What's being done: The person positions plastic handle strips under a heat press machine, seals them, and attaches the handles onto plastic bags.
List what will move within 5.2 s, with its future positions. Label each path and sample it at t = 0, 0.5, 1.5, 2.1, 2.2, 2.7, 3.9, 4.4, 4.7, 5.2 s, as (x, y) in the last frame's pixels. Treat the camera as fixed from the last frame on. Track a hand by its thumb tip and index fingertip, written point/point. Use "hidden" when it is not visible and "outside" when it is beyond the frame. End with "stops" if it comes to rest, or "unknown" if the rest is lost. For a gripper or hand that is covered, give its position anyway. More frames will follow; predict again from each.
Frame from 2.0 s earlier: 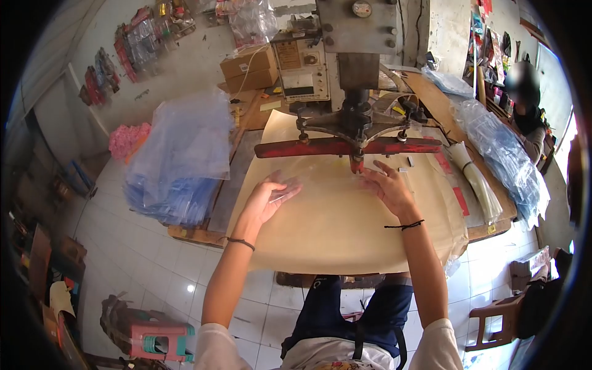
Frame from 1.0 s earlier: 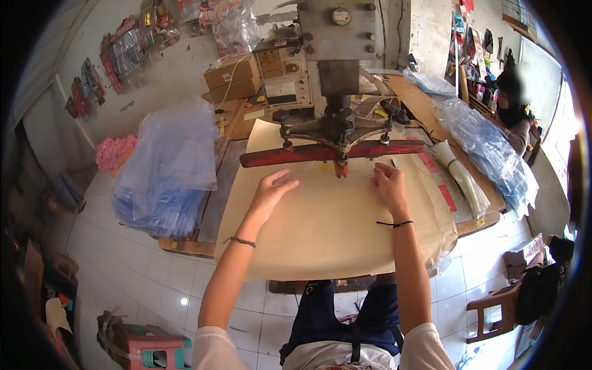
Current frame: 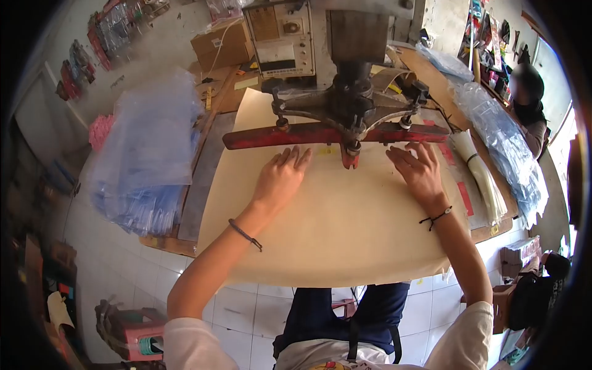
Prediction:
clear plastic bag: (340, 150) (337, 147) (366, 147) (362, 145) (362, 145) (334, 148) (311, 92) (317, 81) stops
left hand: (289, 169)/(306, 148) (297, 164)/(312, 144) (322, 163)/(320, 156) (328, 167)/(326, 148) (329, 167)/(326, 147) (328, 167)/(320, 145) (301, 96)/(295, 94) (302, 83)/(295, 79) (241, 106)/(240, 85) (310, 176)/(316, 151)
right hand: (401, 165)/(391, 150) (399, 164)/(393, 148) (394, 174)/(400, 149) (398, 162)/(396, 143) (404, 157)/(397, 140) (393, 154)/(392, 147) (382, 102)/(378, 95) (390, 96)/(387, 97) (436, 99)/(431, 97) (397, 175)/(397, 151)

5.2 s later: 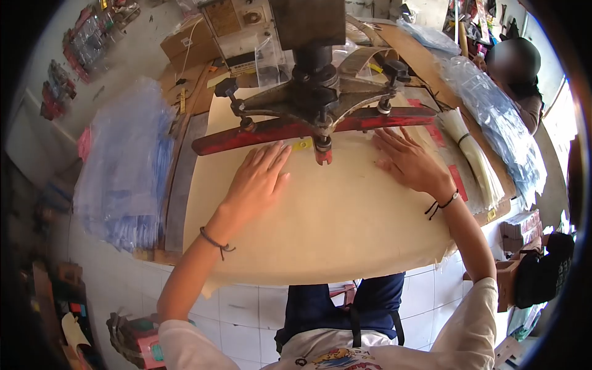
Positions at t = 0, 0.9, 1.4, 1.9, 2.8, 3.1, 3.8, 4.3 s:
clear plastic bag: (278, 72) (337, 64) (337, 61) (282, 68) (282, 70) (281, 72) (328, 60) (339, 63)
left hand: (285, 174)/(288, 147) (297, 168)/(298, 145) (300, 169)/(300, 146) (309, 169)/(310, 148) (310, 170)/(318, 155) (309, 171)/(318, 156) (306, 169)/(325, 148) (297, 175)/(291, 152)
right hand: (380, 164)/(378, 137) (381, 163)/(383, 138) (385, 165)/(388, 142) (382, 161)/(386, 142) (381, 169)/(382, 142) (379, 169)/(383, 142) (381, 168)/(391, 137) (381, 166)/(387, 137)

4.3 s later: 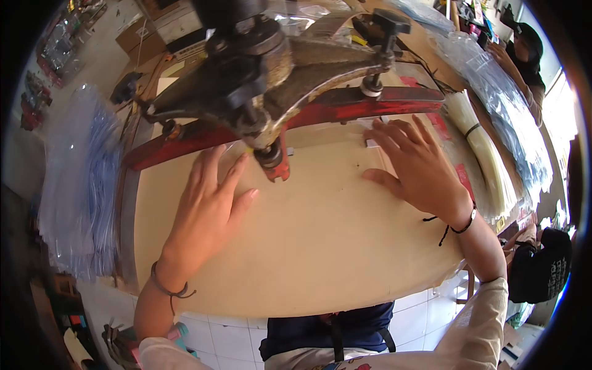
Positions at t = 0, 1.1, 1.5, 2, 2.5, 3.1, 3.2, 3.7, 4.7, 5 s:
clear plastic bag: (301, 26) (239, 44) (218, 52) stops
left hand: (248, 191)/(239, 159) (250, 196)/(236, 159) (249, 198)/(238, 158) (249, 201)/(238, 158) (254, 203)/(247, 173) (273, 193)/(255, 197) (272, 193)/(257, 194) (259, 189)/(249, 158) (256, 187)/(252, 161) (258, 189)/(255, 156)
right hand: (368, 171)/(375, 129) (372, 165)/(372, 132) (372, 165)/(373, 133) (374, 175)/(372, 131) (376, 180)/(378, 133) (370, 177)/(371, 137) (370, 178)/(369, 136) (364, 174)/(364, 133) stops

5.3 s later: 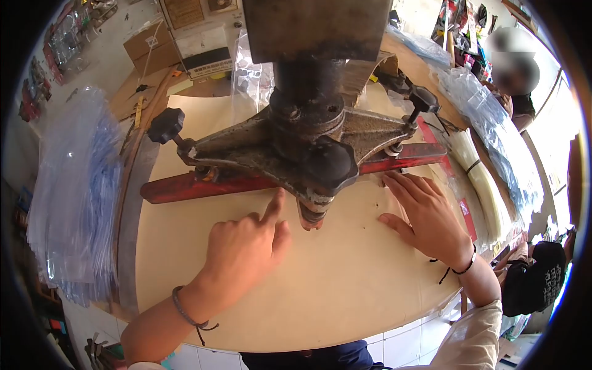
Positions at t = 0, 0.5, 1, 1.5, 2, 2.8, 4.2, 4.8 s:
left hand: (279, 227)/(277, 194) (277, 225)/(282, 191) (269, 229)/(250, 192) (266, 229)/(236, 192) (267, 244)/(243, 201) (236, 326)/(220, 317) (257, 361)/(225, 333) (266, 330)/(270, 324)
right hand: (383, 218)/(391, 175) (385, 217)/(387, 177) (386, 215)/(388, 177) (386, 214)/(389, 179) (397, 244)/(397, 220) (368, 321)/(400, 299) (548, 212)/(541, 202) (398, 297)/(388, 292)

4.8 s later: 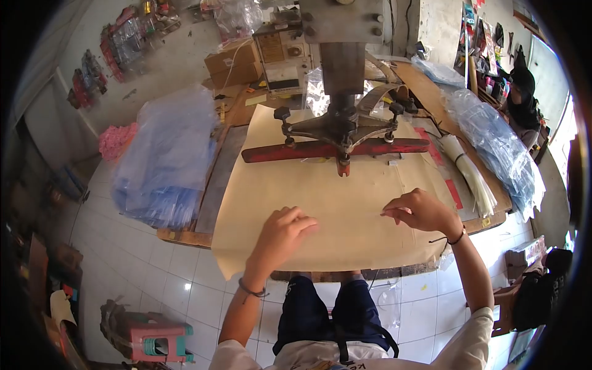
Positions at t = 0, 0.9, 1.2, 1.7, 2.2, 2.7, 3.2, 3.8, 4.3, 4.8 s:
translucent plastic handle strip: (350, 216) (352, 201) (351, 181) (354, 186) (355, 189) (353, 190) (354, 182) stops
left hand: (312, 227)/(315, 223) (315, 218)/(318, 212) (311, 194)/(320, 189) (319, 186)/(324, 182) (319, 188)/(327, 183) (319, 191)/(324, 186) (322, 175)/(323, 172) stops
right hand: (390, 213)/(386, 213) (390, 201)/(385, 197) (385, 188)/(381, 184) (384, 185)/(377, 177) (384, 185)/(379, 178) (384, 186)/(377, 178) (382, 181)/(377, 175) stops

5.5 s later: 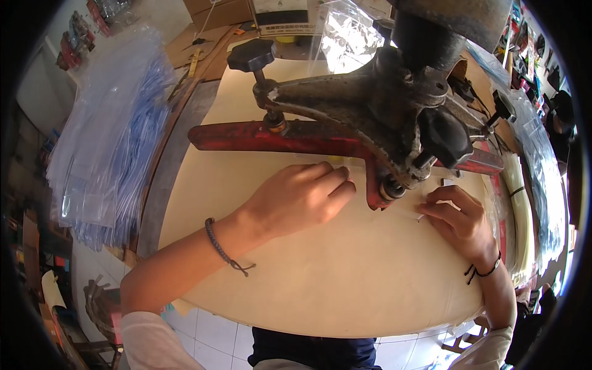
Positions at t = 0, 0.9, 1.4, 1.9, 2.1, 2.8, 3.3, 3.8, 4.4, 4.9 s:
translucent plastic handle strip: (387, 213) (387, 212) (387, 213) (387, 212) (386, 213) (386, 210) (393, 202) (398, 204) (400, 202) (402, 199)
left hand: (329, 186)/(336, 185) (328, 192)/(335, 189) (330, 187)/(336, 185) (328, 188)/(338, 183) (330, 188)/(344, 180) (319, 189)/(338, 161) (319, 192)/(340, 162) (314, 192)/(339, 160) (312, 193)/(337, 160) (315, 192)/(332, 164)
right hand: (428, 217)/(426, 208) (429, 216)/(425, 209) (429, 215)/(425, 207) (429, 216)/(425, 208) (429, 217)/(426, 208) (430, 221)/(427, 210) (432, 210)/(429, 201) (433, 201)/(427, 195) (434, 199)/(430, 191) (435, 196)/(435, 186)

